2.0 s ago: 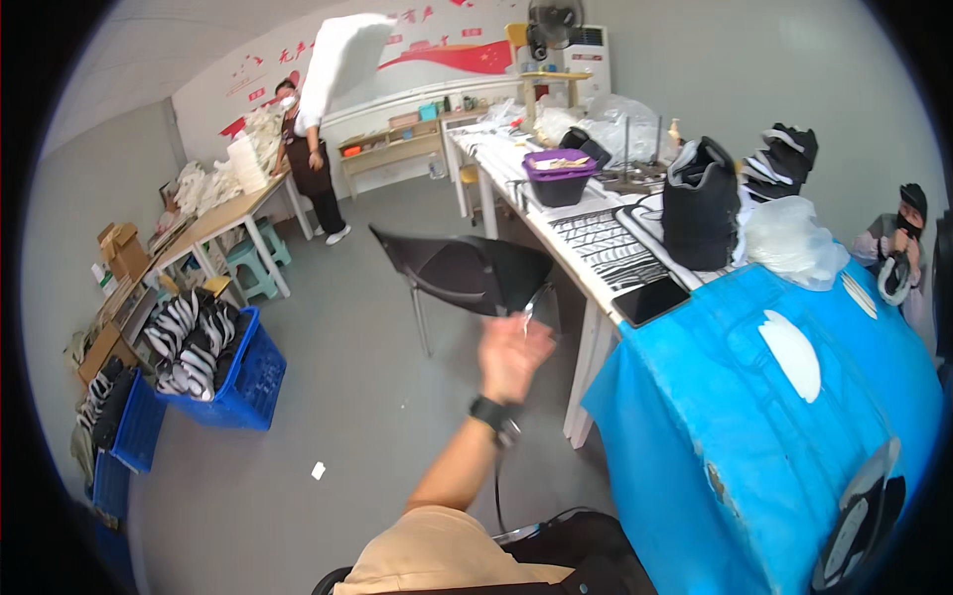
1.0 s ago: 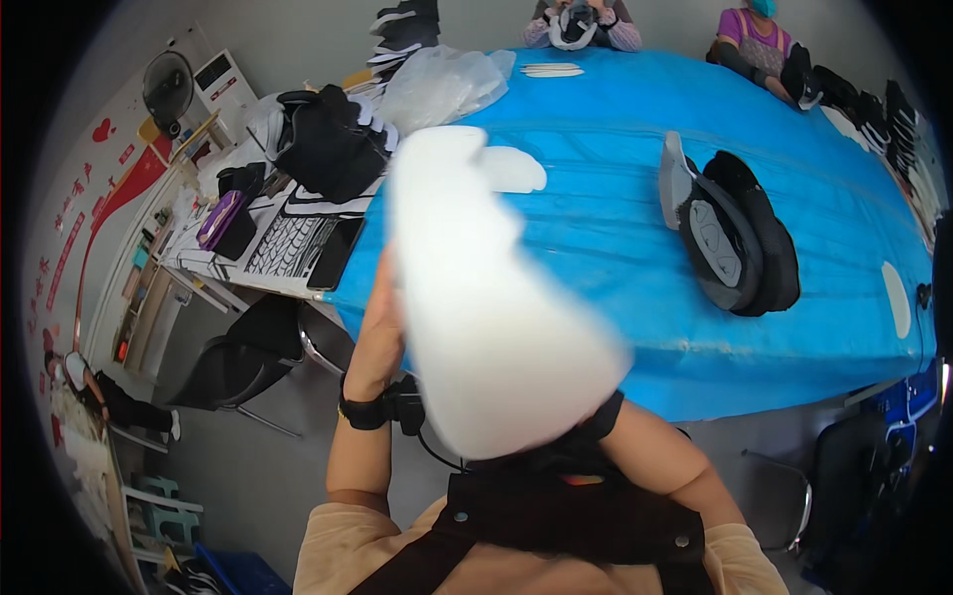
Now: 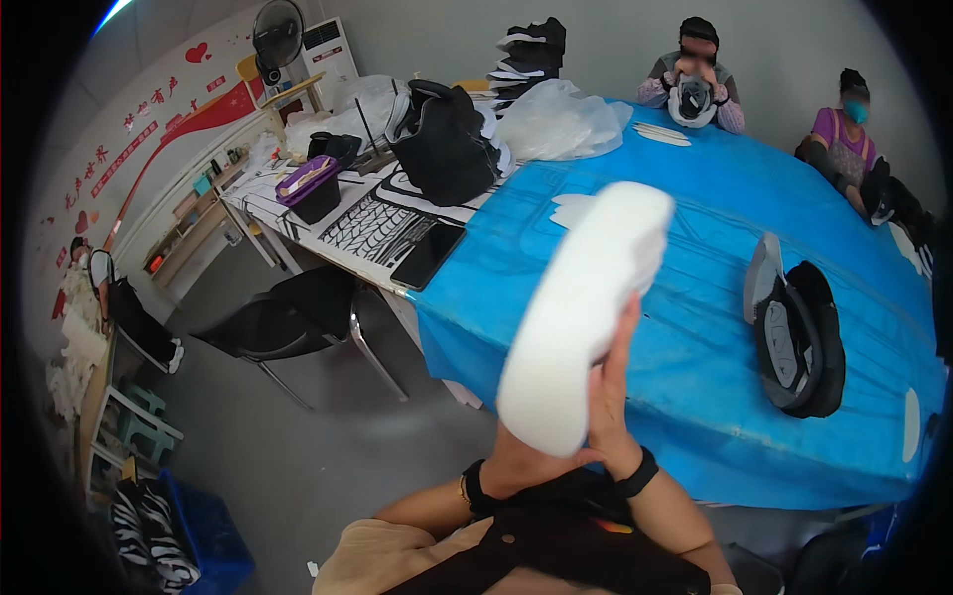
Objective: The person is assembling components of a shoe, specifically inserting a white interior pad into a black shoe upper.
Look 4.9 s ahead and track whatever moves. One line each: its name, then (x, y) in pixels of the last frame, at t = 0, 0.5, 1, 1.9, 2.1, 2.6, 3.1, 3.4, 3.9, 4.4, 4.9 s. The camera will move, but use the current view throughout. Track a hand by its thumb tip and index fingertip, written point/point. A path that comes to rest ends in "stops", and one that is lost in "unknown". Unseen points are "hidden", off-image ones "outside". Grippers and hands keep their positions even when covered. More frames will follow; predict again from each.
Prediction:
stack of white pads: (584, 312) (308, 232) (357, 215) (337, 197) (315, 194) (337, 194) stops
white half-moon pad: (608, 219) (608, 219) (608, 219) (608, 219) (608, 219) (608, 219) (610, 225) (610, 225) (703, 368) (659, 427) (689, 468)
left hand: (599, 451)/(566, 365) (303, 292)/(289, 283) (320, 218)/(334, 226) (321, 230)/(285, 221) (302, 227)/(258, 228) (552, 214)/(551, 196) (611, 215)/(604, 204) (606, 249)/(598, 221) (698, 349)/(694, 338) (673, 418)/(683, 372) (673, 537)/(728, 479)
right hand: (588, 370)/(614, 307) (642, 462)/(623, 446) (677, 479)/(666, 460) (709, 482)/(705, 468) (702, 484)/(699, 466) (823, 411)/(842, 378) (779, 437)/(812, 407) (770, 442)/(816, 423) (713, 465)/(751, 422) (653, 474)/(645, 488) (696, 461)/(670, 470)

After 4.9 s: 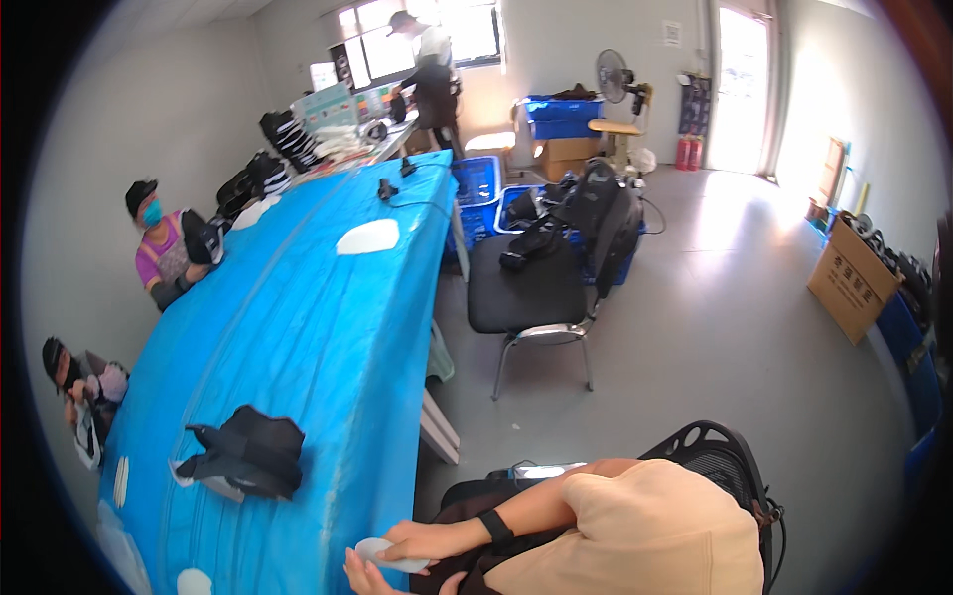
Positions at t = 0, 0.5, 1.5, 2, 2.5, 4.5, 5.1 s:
white half-moon pad: (387, 555) (359, 587) (195, 535) (159, 561) hidden (189, 502) (198, 500)
black shoe upper: (246, 454) (246, 454) (246, 454) (215, 431) (251, 537) (273, 550) (275, 548)
left hand: (450, 569)/(365, 557) (382, 589)/(321, 582) (229, 558)/(172, 536) (177, 571)/(139, 560) unknown
right hand: (378, 550)/(397, 567) (393, 594)/(367, 566) (302, 494)/(279, 438) (228, 363)/(234, 348) (179, 451)/(192, 460) (182, 459)/(199, 486) (189, 437)/(190, 470)

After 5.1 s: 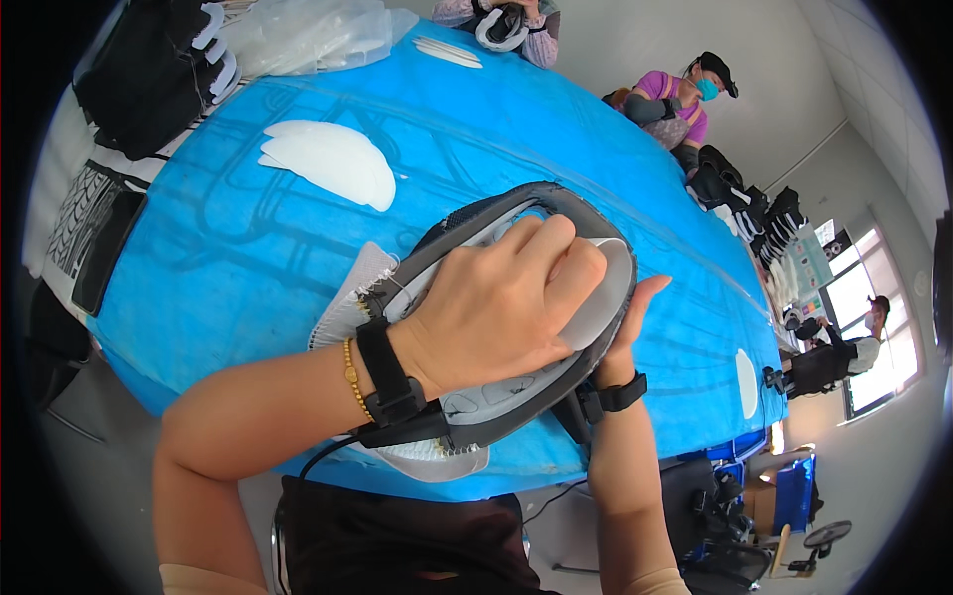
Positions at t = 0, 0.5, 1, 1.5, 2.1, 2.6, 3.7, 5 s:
white half-moon pad: (603, 286) (633, 287) (612, 292) (586, 253) (579, 249) (576, 257) (518, 163) (460, 160)
black shoe upper: (484, 350) (483, 324) (496, 340) (473, 341) (466, 343) (464, 346) (442, 295) (577, 199)
left hand: (566, 308)/(578, 257) (566, 319)/(600, 283) (571, 279)/(572, 242) (553, 221)/(537, 225) (555, 222)/(525, 220) (546, 205)/(498, 161) (484, 128)/(439, 133) (485, 218)/(465, 183)
right hand: (669, 272)/(586, 229) (702, 319)/(588, 203) (681, 292)/(593, 209) (605, 275)/(573, 216) (591, 287)/(570, 215) (598, 295)/(565, 217) (570, 281)/(595, 194) (534, 254)/(519, 227)

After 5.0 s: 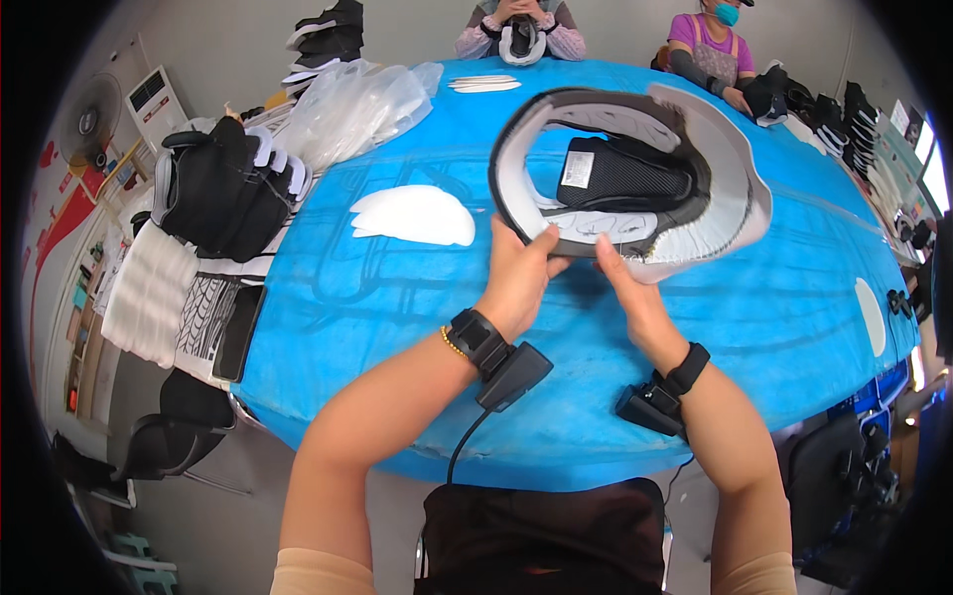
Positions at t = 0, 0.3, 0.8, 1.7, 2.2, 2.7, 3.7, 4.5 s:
white half-moon pad: (515, 181) (570, 239) (600, 252) (582, 287) (591, 290) (592, 294) (539, 248) (575, 259)
black shoe upper: (628, 178) (633, 155) (577, 168) (683, 239) (674, 246) (682, 245) (596, 187) (655, 220)
left hand: (557, 224)/(533, 199) (559, 201)/(529, 193) (544, 207)/(529, 196) (587, 232)/(584, 227) (583, 235)/(590, 233) (586, 236)/(592, 233) (494, 204)/(486, 201) (544, 210)/(549, 186)
right hand: (600, 242)/(589, 222) (666, 218)/(663, 214) (701, 206)/(729, 172) (594, 263)/(596, 251) (581, 263)/(601, 252) (579, 263)/(600, 249) (591, 267)/(607, 285) (614, 254)/(616, 245)

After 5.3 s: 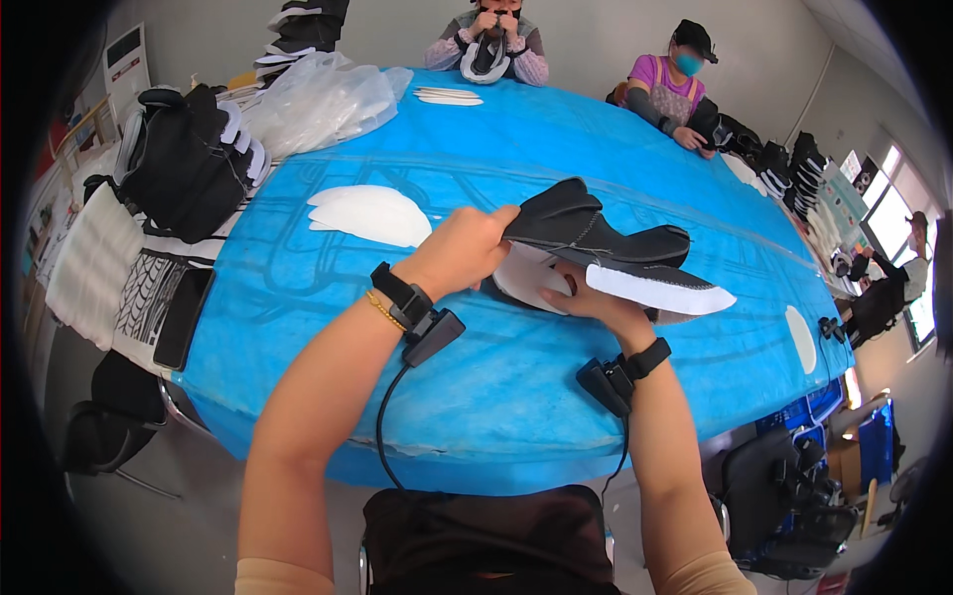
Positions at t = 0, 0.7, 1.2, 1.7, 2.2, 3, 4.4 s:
white half-moon pad: (527, 280) (528, 275) (522, 272) (520, 266) (501, 254) (506, 253) hidden
black shoe upper: (608, 253) (610, 255) (608, 252) (611, 240) (577, 214) (577, 224) (580, 213)
left hand: (504, 240)/(521, 216) (500, 240)/(518, 214) (502, 238)/(519, 218) (507, 230)/(510, 208) (485, 224)/(482, 220) (490, 201)/(480, 205) (482, 195)/(496, 175)
right hand: (545, 285)/(564, 274) (554, 264)/(560, 251) (548, 265)/(553, 256) (551, 270)/(548, 255) (514, 300)/(520, 267) (509, 292)/(517, 272) (579, 251)/(556, 249)

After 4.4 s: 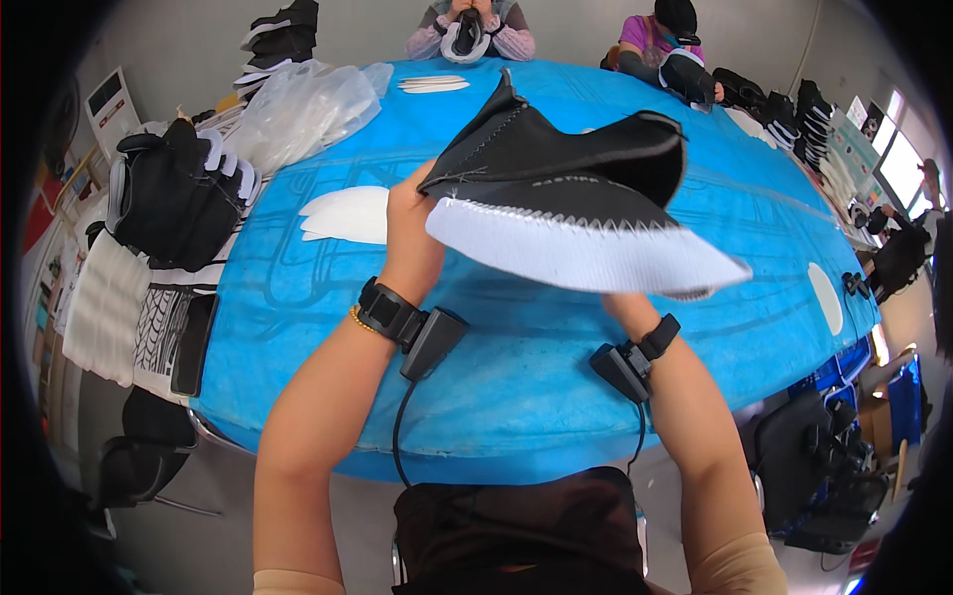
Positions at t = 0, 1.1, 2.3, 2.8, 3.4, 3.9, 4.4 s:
white half-moon pad: hidden (527, 222) hidden (526, 227) (479, 212) (439, 201) (552, 255)
black shoe upper: (573, 186) (540, 176) (551, 186) (595, 181) (537, 186) (590, 182) (553, 172)
left hand: (462, 181)/(475, 158) (485, 198)/(488, 196) (453, 195)/(469, 187) (499, 201)/(493, 181) (461, 189)/(487, 185) (481, 202)/(485, 186) (504, 198)/(458, 137)
right hand: (579, 226)/(556, 226) (579, 217)/(558, 232) (588, 221)/(560, 243) (576, 218)/(543, 244) (578, 218)/(552, 258) (581, 222)/(555, 253) (612, 211)/(609, 223)

